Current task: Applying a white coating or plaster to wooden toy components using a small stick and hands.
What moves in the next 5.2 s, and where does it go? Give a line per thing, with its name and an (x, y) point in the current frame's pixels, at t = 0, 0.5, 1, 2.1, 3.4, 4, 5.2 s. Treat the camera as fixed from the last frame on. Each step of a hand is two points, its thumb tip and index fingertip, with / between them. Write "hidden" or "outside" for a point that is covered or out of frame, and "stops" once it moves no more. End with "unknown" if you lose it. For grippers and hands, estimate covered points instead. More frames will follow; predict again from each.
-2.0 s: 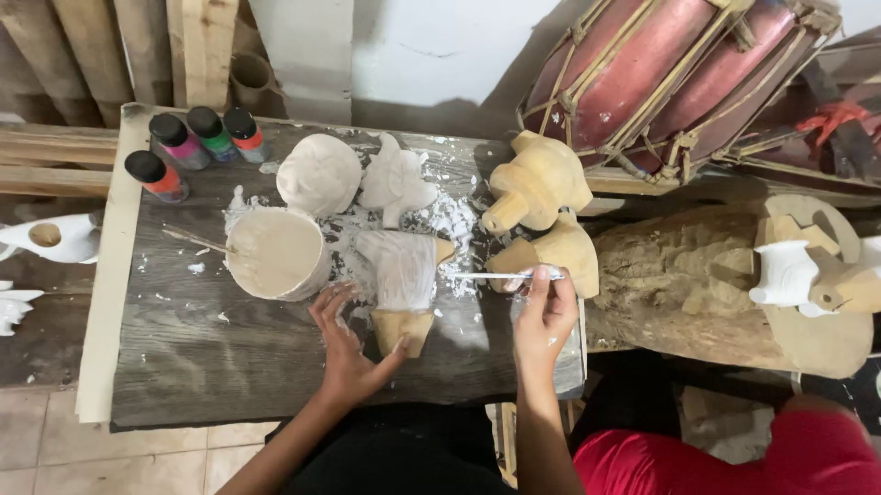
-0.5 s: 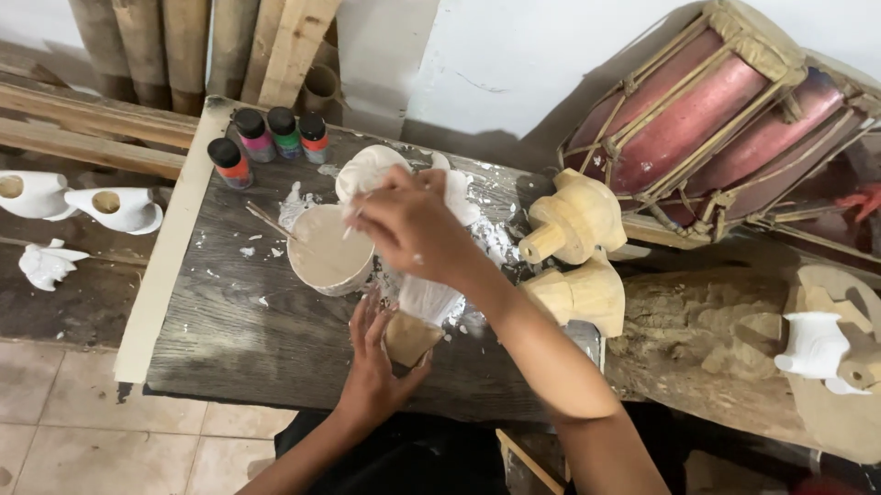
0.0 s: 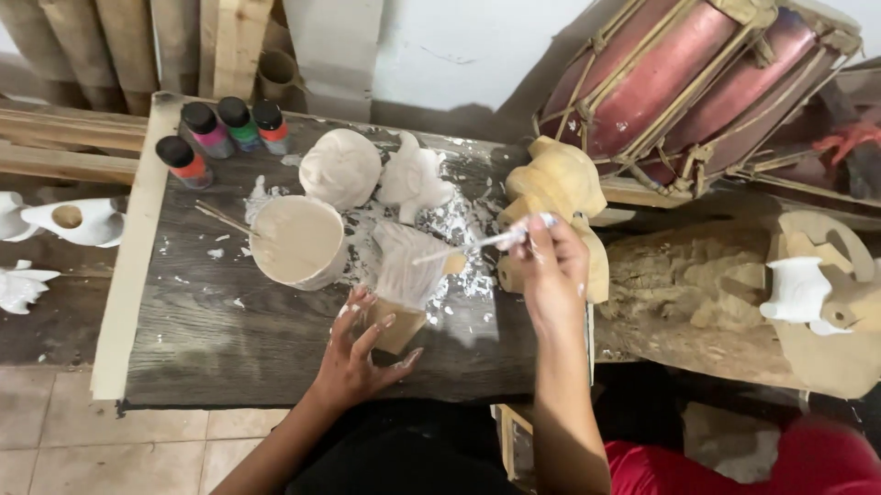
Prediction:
thin white-coated brush stick: (485, 242) (488, 285) (493, 281) (495, 279) (499, 262) (492, 261) (490, 273)
right hand: (532, 222)/(515, 227) (530, 269)/(514, 278) (536, 274)/(520, 278) (533, 274)/(518, 279) (536, 256)/(516, 267) (528, 271)/(516, 270) (528, 285)/(514, 286)

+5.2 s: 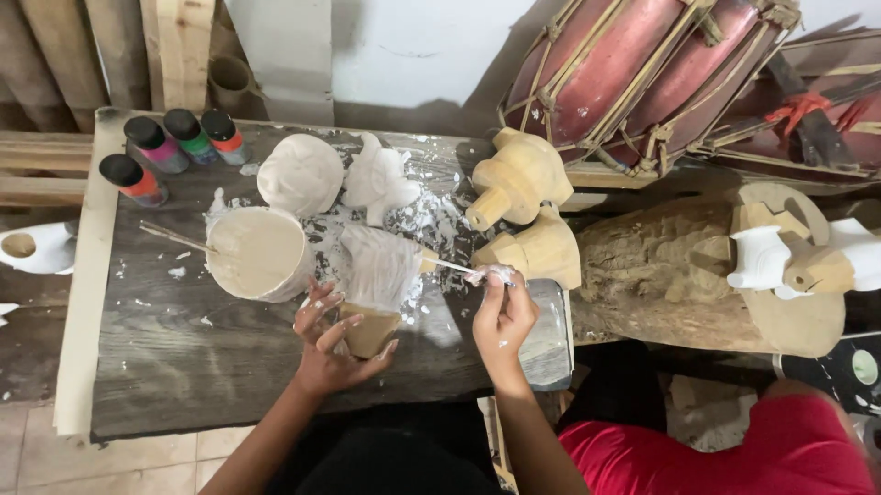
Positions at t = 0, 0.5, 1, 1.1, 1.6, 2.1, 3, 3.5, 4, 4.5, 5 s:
thin white-coated brush stick: (460, 268) (446, 316) (452, 298) (450, 312) (449, 234) (453, 283) (417, 225) (269, 221) (248, 240) (348, 224) (491, 266)
half-coated wooden puppet torso: (377, 286) (377, 285) (377, 287) (378, 288) (375, 286) (376, 287) (375, 285) (375, 293) (368, 307) (376, 286) (379, 285)
right hand: (498, 277)/(485, 279) (479, 314)/(462, 320) (490, 299)/(470, 306) (483, 310)/(462, 319) (487, 229)/(473, 238) (487, 285)/(471, 292) (467, 214)/(443, 216) (262, 192)/(267, 205) (247, 265)/(272, 259) (397, 194)/(379, 198) (538, 262)/(520, 267)

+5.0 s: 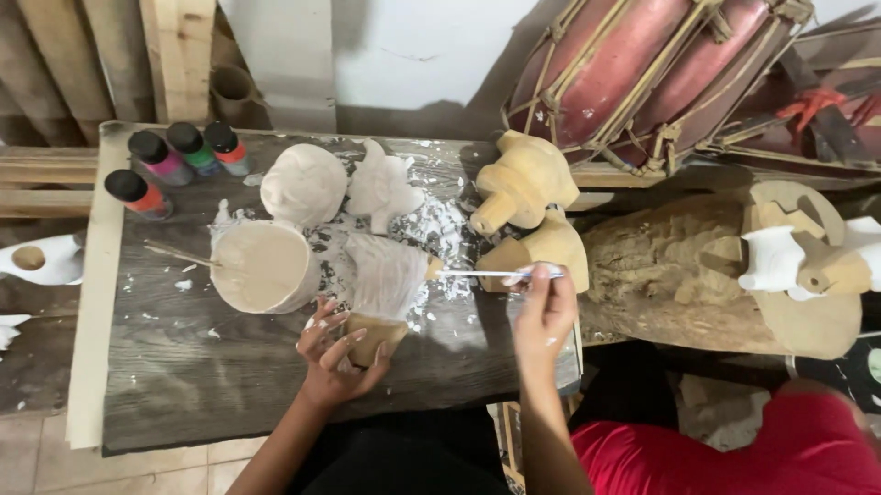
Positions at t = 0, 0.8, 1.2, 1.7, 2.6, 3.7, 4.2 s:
thin white-coated brush stick: (496, 274) (478, 280) (471, 297) (464, 298) (478, 296) (478, 300) (478, 286)
right hand: (543, 270)/(525, 274) (512, 289)/(501, 292) (503, 306)/(492, 309) (496, 305)/(483, 308) (506, 304)/(496, 304) (504, 305)/(491, 304) (513, 298)/(509, 289)

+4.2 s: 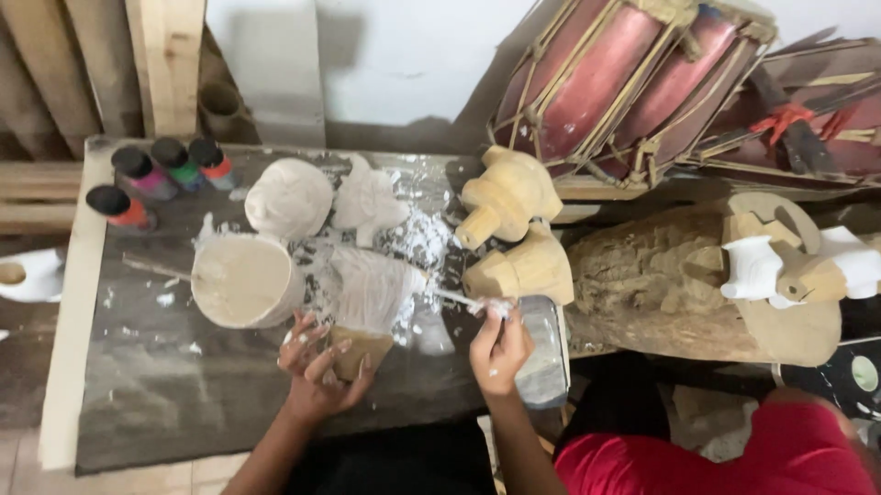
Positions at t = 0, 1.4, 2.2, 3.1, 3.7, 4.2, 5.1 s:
thin white-coated brush stick: (463, 300) (465, 296) (467, 288) (447, 313) (444, 312) (447, 295) (437, 275)
right hand: (497, 312)/(493, 303) (493, 304)/(483, 297) (505, 300)/(495, 294) (474, 327)/(464, 321) (467, 333)/(459, 323) (474, 304)/(464, 306) (465, 286)/(455, 286)

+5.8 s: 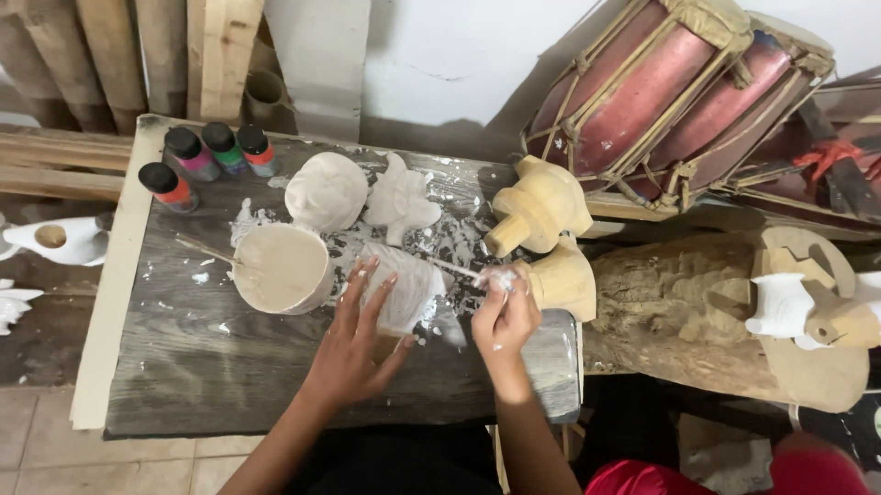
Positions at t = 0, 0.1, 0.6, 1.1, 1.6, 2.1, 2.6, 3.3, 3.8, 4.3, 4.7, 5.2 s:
thin white-coated brush stick: (461, 271) (456, 263) (409, 224) (436, 255) (434, 264) (349, 265) (349, 283) (347, 270) (355, 278) (396, 263) (478, 276) (471, 272)
half-coated wooden puppet torso: (402, 293) (397, 293) (385, 297) (385, 300) (385, 325) stops
cup of white plaster: (282, 268) (282, 268) (282, 268) (282, 268) (282, 268) (302, 277) (326, 286) (319, 283) (321, 280) (327, 283) (317, 281) (313, 278)
left hand: (412, 336)/(394, 279) (410, 340)/(384, 280) (408, 331)/(357, 261) (408, 345)/(357, 268) (330, 340)/(230, 346) (325, 312)/(184, 262) (338, 322)/(267, 259) (334, 316)/(234, 255) (334, 311)/(228, 246) (340, 313)/(230, 248) (341, 321)/(223, 249) (330, 329)/(187, 300)
right hand: (496, 279)/(485, 277) (496, 267)/(480, 262) (415, 211)/(418, 213) (466, 236)/(449, 247) (485, 261)/(465, 260) (380, 266)/(364, 258) (348, 294)/(354, 287) (340, 284)/(353, 277) (355, 277)/(351, 282) (450, 238)/(435, 240) (536, 258)/(516, 262) (520, 260)/(501, 270)

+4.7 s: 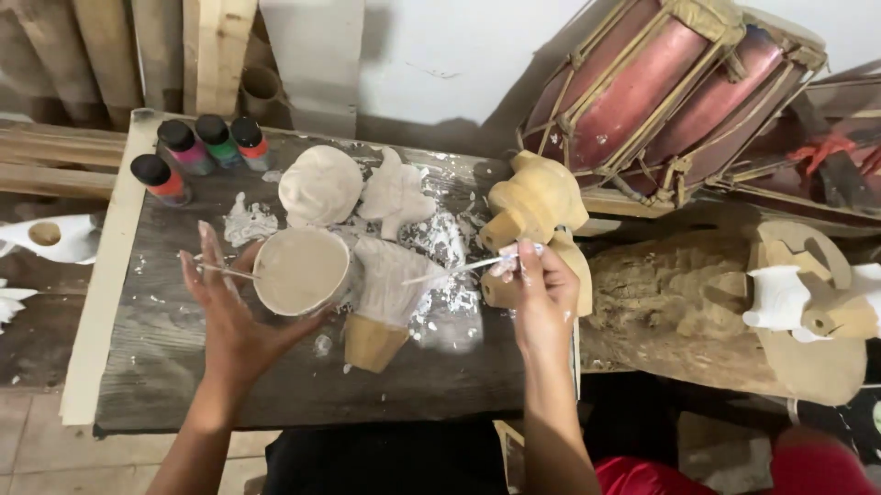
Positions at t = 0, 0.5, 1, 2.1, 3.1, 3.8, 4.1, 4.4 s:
thin white-coated brush stick: (468, 267) (461, 262) (461, 286) (464, 301) (480, 282) (476, 273) (472, 276) (459, 289)
left hand: (329, 313)/(207, 238) (319, 322)/(168, 289) (342, 349)/(203, 313) (364, 352)/(254, 305) (368, 336)/(260, 295) (368, 337)/(263, 301) stops
right hand: (526, 247)/(506, 252) (510, 250)/(492, 261) (509, 284)/(487, 293) (514, 300)/(489, 310) (521, 290)/(505, 288) (518, 274)/(498, 276) (514, 276)/(492, 282) (514, 285)/(491, 293)

